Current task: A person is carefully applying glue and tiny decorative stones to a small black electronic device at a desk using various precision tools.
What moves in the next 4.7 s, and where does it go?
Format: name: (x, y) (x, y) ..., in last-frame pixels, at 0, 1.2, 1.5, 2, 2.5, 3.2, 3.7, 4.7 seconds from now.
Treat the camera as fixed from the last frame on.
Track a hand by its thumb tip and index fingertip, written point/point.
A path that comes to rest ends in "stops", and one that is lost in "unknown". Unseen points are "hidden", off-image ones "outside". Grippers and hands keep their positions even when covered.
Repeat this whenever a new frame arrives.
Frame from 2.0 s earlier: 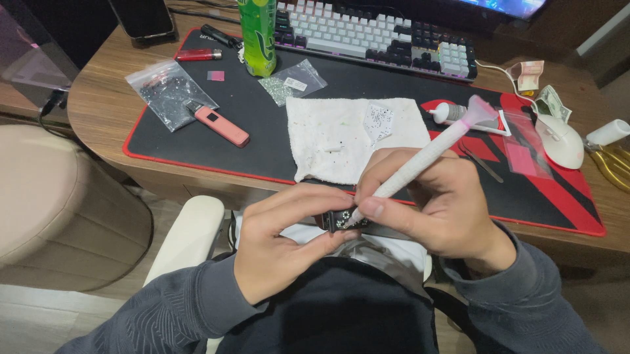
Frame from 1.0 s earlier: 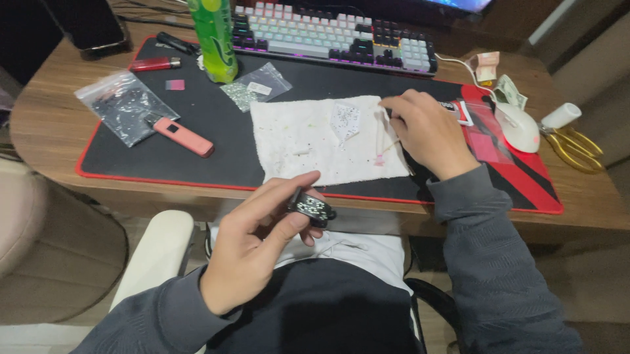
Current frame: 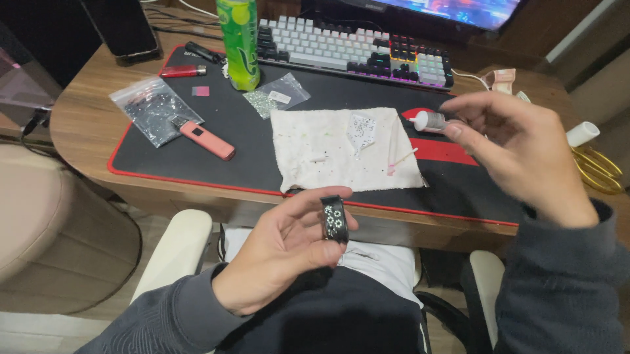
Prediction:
small black device with rhinestones: (334, 219) (351, 278) stops
metal tweezers: hidden (437, 272) (436, 289) (427, 287) stops
left hand: (342, 250)/(349, 195) (358, 320)/(370, 247) (359, 324)/(362, 249) (362, 327)/(362, 252) stops
right hand: (447, 130)/(445, 111) (422, 267)/(423, 264) (411, 284)/(406, 276) (402, 284)/(396, 277) (400, 280)/(394, 275) (400, 276)/(394, 274) (400, 282)/(395, 272) (397, 283)/(397, 273)

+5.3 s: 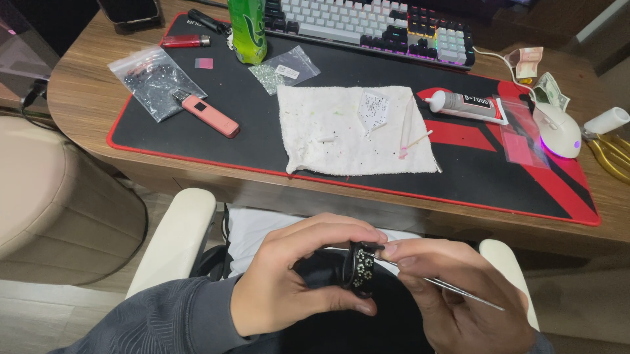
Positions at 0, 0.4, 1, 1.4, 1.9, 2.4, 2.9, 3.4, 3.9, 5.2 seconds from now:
small black device with rhinestones: (361, 268) (361, 269) (360, 267) (361, 267) (359, 264) (344, 234) (334, 222) (324, 224) (339, 226) (348, 211)
metal tweezers: (440, 284) (440, 284) (444, 275) (444, 278) (445, 275) (447, 228) (385, 227) (380, 240) (392, 235) (407, 190)
left hand: (373, 311)/(375, 239) (372, 312)/(374, 240) (372, 313)/(375, 240) (371, 312)/(374, 239) (371, 311)/(373, 236) (367, 271)/(350, 209) (362, 253)/(334, 200) (356, 243)/(300, 217) (355, 237)/(313, 222) (344, 223)/(342, 191)
right hand: (408, 271)/(403, 265) (409, 271)/(402, 264) (415, 269)/(414, 259) (417, 272)/(413, 263) (418, 272)/(416, 260) (430, 234)/(410, 245) (364, 241)/(350, 228) (354, 250)/(343, 219) (360, 238)/(355, 213) (371, 214)/(392, 172)

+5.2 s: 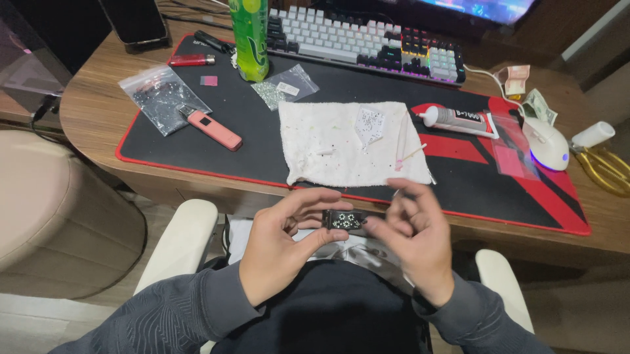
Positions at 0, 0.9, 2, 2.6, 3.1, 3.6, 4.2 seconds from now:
metal tweezers: (402, 200) (465, 136) hidden hidden (424, 139) stops
wooden cotton swab: (412, 153) (412, 153) (415, 159) (432, 131) (433, 127) (428, 125) (429, 110)
right hand: (368, 223)/(387, 183) (457, 140)/(455, 133) (425, 154)/(426, 154) (431, 133)/(428, 134) (439, 132)/(441, 138) (433, 132)/(436, 138) (441, 118)/(442, 126)

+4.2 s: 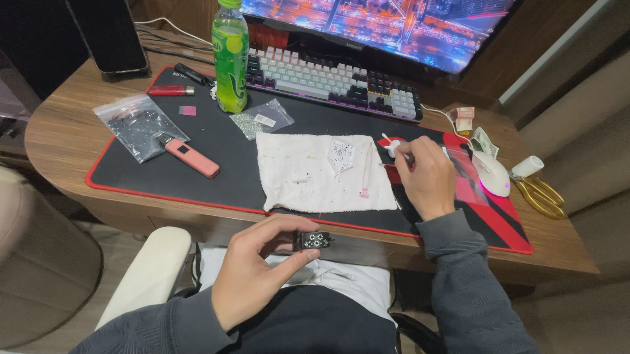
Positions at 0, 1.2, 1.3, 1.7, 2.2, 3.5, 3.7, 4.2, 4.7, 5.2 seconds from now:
small black device with rhinestones: (313, 240) (315, 264) (315, 265) (316, 267) (316, 266) (323, 264) stops
wooden cotton swab: (392, 144) (361, 242) (361, 248) (360, 245) (358, 249) (333, 245) (332, 246) (336, 239) (337, 246) (334, 246)
left hand: (316, 253)/(315, 230) (299, 265)/(314, 246) (297, 268)/(315, 249) (302, 271)/(317, 251) (307, 270)/(316, 249) (317, 278)/(308, 242) stops
right hand: (403, 150)/(404, 157) (373, 231)/(369, 228) (371, 235)/(368, 232) (370, 231)/(365, 232) (368, 235)/(363, 236) (347, 235)/(344, 234) (345, 237)/(342, 236) (350, 230)/(348, 226) stops

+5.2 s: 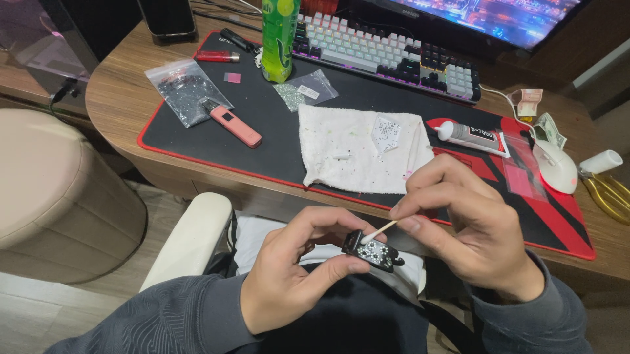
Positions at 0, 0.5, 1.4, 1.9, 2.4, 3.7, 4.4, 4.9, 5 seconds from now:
small black device with rhinestones: (373, 252) (374, 252) (374, 252) (374, 252) (375, 252) (354, 215) (357, 215) stops
white picker pen with pink end: (412, 149) (412, 149) (412, 149) (412, 149) (412, 149) (412, 149) (461, 115) (437, 111) (437, 116)
left hand: (364, 263)/(360, 225) (365, 264)/(360, 225) (365, 265)/(360, 226) (367, 265)/(362, 226) (368, 264)/(363, 227) (345, 228)/(338, 205) (355, 230)/(345, 206) (354, 231)/(343, 210) (354, 232)/(342, 211)
right hand: (403, 218)/(400, 212) (405, 220)/(398, 213) (410, 216)/(405, 209) (409, 220)/(404, 213) (411, 218)/(404, 210) (422, 153)/(411, 155) (442, 111)/(453, 115) (400, 108)/(408, 106) (401, 112)/(409, 112)

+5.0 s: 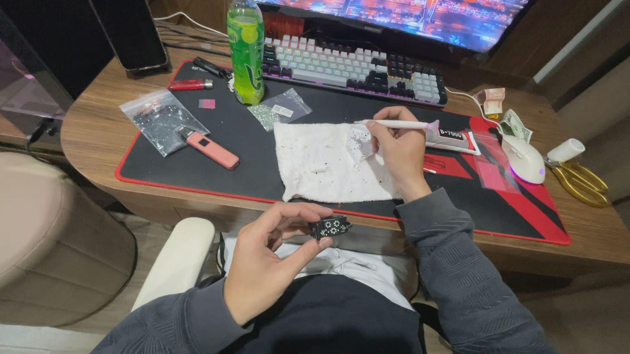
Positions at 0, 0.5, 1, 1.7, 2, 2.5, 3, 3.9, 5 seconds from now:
small black device with rhinestones: (331, 227) (334, 233) (334, 233) (334, 233) (335, 233) (334, 234) (334, 234) (333, 233) (317, 222)
white picker pen with pink end: (397, 124) (402, 116) (417, 114) (436, 110) (420, 125) (398, 118) (393, 117) (394, 116) (365, 167)
left hand: (327, 242)/(314, 223) (330, 246)/(320, 228) (332, 246)/(320, 228) (331, 248)/(319, 230) (331, 247)/(319, 229) (331, 247)/(320, 229) (331, 248)/(320, 230) (329, 246)/(318, 228) (316, 238)/(307, 209)
right hand: (369, 122)/(376, 121) (375, 124)/(368, 127) (387, 119)/(385, 120) (405, 119)/(405, 118) (395, 133)/(392, 133) (375, 126)/(375, 130) (372, 127)/(371, 131) (372, 126)/(372, 129) (326, 193)/(328, 203)

